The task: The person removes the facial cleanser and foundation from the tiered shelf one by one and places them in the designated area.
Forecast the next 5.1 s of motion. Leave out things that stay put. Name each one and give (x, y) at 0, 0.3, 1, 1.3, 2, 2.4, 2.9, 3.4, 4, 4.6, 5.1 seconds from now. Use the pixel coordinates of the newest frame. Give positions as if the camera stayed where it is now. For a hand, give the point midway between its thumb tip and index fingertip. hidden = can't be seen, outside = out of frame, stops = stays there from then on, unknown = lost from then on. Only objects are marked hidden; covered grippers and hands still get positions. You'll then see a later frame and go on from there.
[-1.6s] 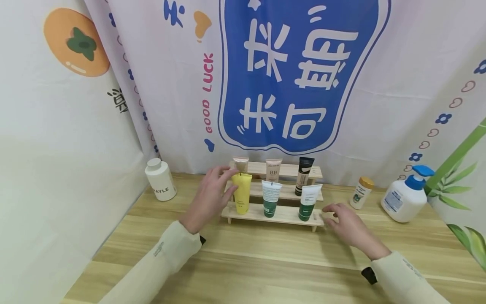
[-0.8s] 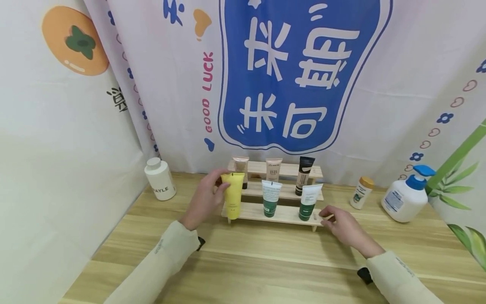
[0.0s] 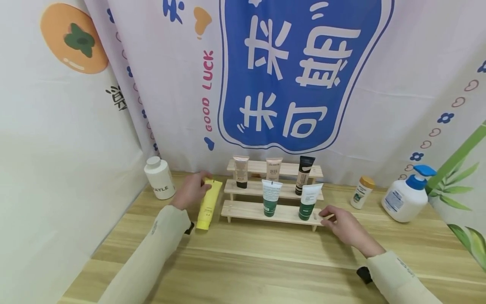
green and white tube with small print: (270, 198) (270, 198) (270, 198) (270, 198) (270, 198) (270, 200) (265, 199) (224, 194) (191, 202) (196, 205) (197, 206)
left hand: (206, 182) (207, 184) (201, 187) (207, 180) (260, 189) (262, 189) (255, 187) (214, 178) (185, 182) (188, 189) (188, 191)

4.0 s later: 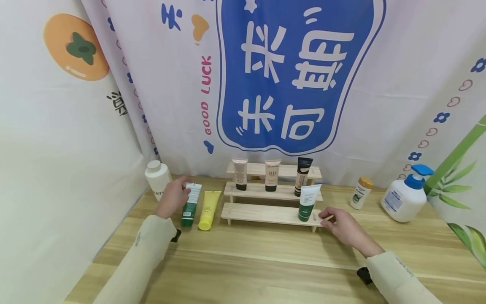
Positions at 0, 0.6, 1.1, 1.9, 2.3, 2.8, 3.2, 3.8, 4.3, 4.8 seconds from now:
green and white cleanser tube: (308, 203) (308, 203) (308, 203) (308, 203) (308, 203) (308, 203) (309, 203) (297, 206) (240, 195) (184, 191)
left hand: (185, 185) (188, 192) (188, 194) (190, 181) (235, 180) (295, 191) (303, 191) (290, 192) (234, 180) (181, 175)

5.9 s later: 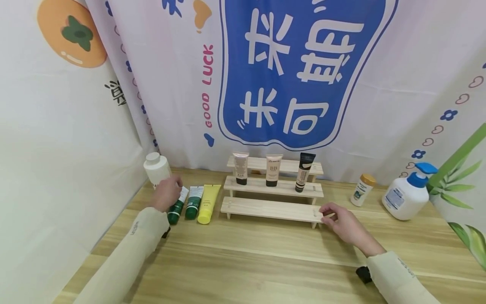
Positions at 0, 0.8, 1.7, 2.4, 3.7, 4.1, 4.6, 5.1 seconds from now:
shiny pink foundation tube with black cap: (241, 169) (241, 169) (241, 169) (241, 171) (188, 232) (191, 253) (193, 255) (196, 256)
left hand: (174, 188) (176, 197) (218, 163) (231, 162) (188, 208) (192, 228) (194, 234) (199, 219)

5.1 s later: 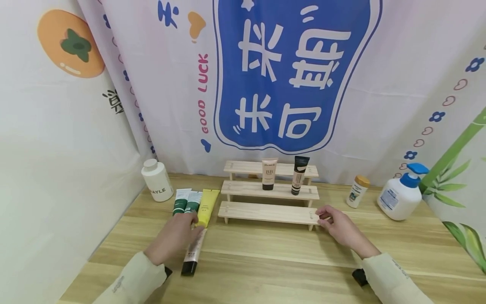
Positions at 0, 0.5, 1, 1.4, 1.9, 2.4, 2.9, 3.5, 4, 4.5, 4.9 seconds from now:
beige BB cream tube: (269, 174) (269, 174) (269, 175) (264, 178) (223, 192) (190, 219) (169, 249) (177, 248) (176, 249) (177, 238) (177, 238)
left hand: (197, 224) (246, 170) (261, 166) (255, 169) (217, 180) (188, 200) (172, 224) (174, 228) (174, 225) (195, 201) (236, 178)

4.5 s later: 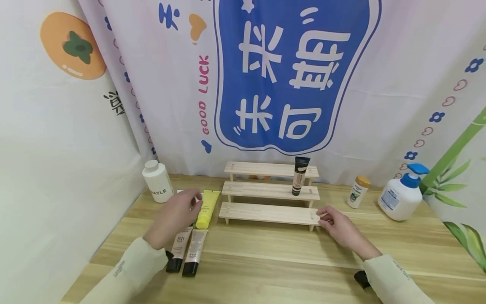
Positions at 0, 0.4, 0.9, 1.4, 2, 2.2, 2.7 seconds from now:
black and beige foundation tube: (299, 176) (299, 176) (299, 176) (298, 177) (289, 182) (272, 179) (213, 186)
left hand: (196, 202) (237, 178) (284, 165) (293, 166) (282, 169) (264, 166) (211, 170)

